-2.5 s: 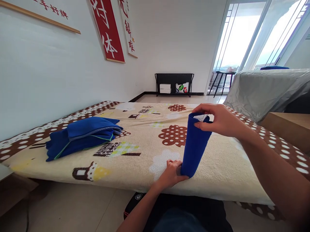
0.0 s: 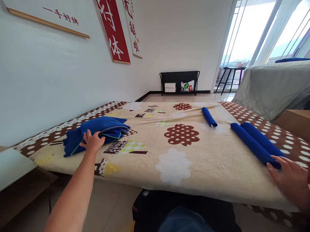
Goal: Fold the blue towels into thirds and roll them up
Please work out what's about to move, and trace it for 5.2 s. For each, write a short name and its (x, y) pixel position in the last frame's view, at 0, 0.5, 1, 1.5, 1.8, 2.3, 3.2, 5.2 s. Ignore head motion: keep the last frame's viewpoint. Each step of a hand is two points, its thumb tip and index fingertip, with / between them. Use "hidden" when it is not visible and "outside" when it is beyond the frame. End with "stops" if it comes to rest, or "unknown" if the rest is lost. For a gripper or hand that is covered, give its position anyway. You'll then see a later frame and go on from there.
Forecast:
blue towel with white tag: (102, 124) (102, 124) (108, 121) (174, 139) (185, 157) (184, 157) (187, 159) (191, 158)
left hand: (107, 135)/(102, 136) (95, 127)/(99, 133) (95, 116)/(99, 112) (174, 152)/(184, 144) (179, 168)/(186, 165) (165, 140)/(165, 137) (185, 151)/(184, 149) (115, 129)/(118, 128)

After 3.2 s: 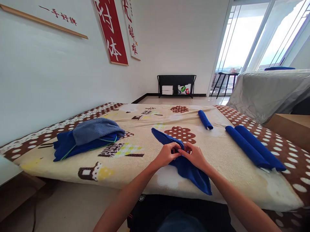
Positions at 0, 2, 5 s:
left hand: (183, 154)/(181, 152) (112, 132)/(114, 130) (113, 171)/(108, 176)
right hand: (179, 150)/(185, 153) (268, 139)/(267, 137) unknown

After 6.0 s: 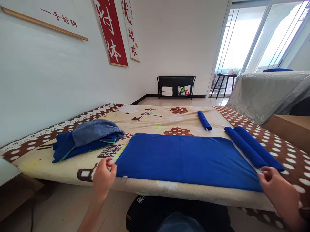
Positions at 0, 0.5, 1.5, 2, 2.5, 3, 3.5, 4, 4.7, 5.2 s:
left hand: (114, 164)/(112, 159) (181, 147)/(182, 140) (142, 138)/(139, 134) (143, 138)/(139, 134) (143, 138)/(139, 134) (154, 138)/(151, 134) (165, 140)/(163, 135) (152, 138)/(149, 133) (161, 139)/(160, 135) (152, 137)/(150, 133)
right hand: (259, 174)/(261, 171) (182, 147)/(179, 140) (225, 142)/(225, 141) (225, 144)/(225, 142) (223, 140)/(226, 138) (218, 140)/(217, 136) (203, 143)/(204, 138) (209, 141)/(211, 136) (207, 142)/(208, 137) (213, 141)/(218, 138)

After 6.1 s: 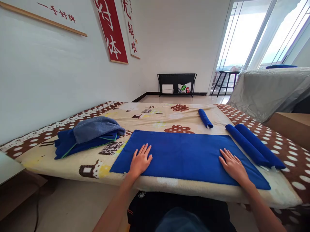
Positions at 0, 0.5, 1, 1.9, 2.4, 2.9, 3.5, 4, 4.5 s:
blue towel with white tag: (185, 155) (185, 155) (185, 155) (185, 155) (183, 155) (183, 155) (184, 146) (189, 128) (183, 125)
left hand: (150, 155)/(152, 146) (129, 163)/(127, 154) (119, 168)/(115, 158) (182, 140)/(181, 136) (182, 134)/(180, 130) (182, 133)/(179, 129) (177, 114)/(176, 114) (155, 90)/(153, 86) (147, 90)/(148, 88)
right hand: (220, 159)/(220, 151) (248, 177)/(247, 166) (260, 189)/(258, 175) (189, 182)/(183, 175) (187, 177)/(183, 171) (188, 174)/(184, 171) (200, 169)/(196, 160) (237, 102)/(235, 97) (231, 90)/(230, 86)

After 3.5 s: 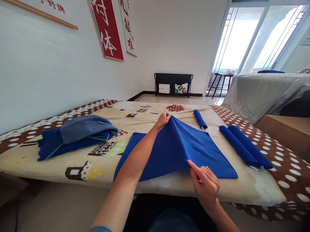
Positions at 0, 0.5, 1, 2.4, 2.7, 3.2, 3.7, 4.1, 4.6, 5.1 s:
blue towel with white tag: (178, 147) (183, 129) (177, 126) (175, 127) (174, 126) (173, 127) (173, 148) stops
left hand: (172, 114)/(171, 114) (148, 89)/(147, 85) (140, 89)/(141, 87) (136, 89)/(132, 90) (146, 90)/(140, 92) (145, 133)/(144, 134) (142, 169)/(143, 171) (148, 171)/(145, 173) (172, 165)/(174, 155) (150, 176)/(156, 165)
right hand: (192, 170)/(188, 162) (229, 104)/(228, 99) (224, 92)/(224, 88) (222, 87)/(224, 97) (210, 88)/(210, 96) (208, 130)/(208, 133) (204, 172)/(204, 174) (202, 171)/(203, 176) (175, 167)/(172, 157) (195, 181)/(194, 168)

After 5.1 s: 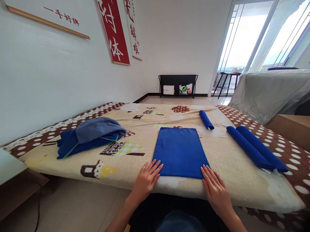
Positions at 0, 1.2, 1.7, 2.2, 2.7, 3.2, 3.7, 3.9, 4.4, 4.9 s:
left hand: (158, 176)/(164, 165) (166, 171)/(170, 160) (166, 171)/(170, 160) (166, 171)/(170, 160) (165, 172)/(171, 162) (150, 175)/(158, 169) (148, 171)/(153, 169) (151, 170)/(154, 169) (151, 165)/(152, 166) (153, 169)/(160, 164)
right hand: (204, 182)/(202, 169) (202, 177)/(199, 167) (201, 177)/(199, 167) (201, 177)/(199, 167) (202, 178)/(199, 167) (210, 181)/(206, 173) (215, 178)/(212, 175) (213, 172)/(212, 173) (211, 171)/(212, 167) (202, 180)/(200, 170)

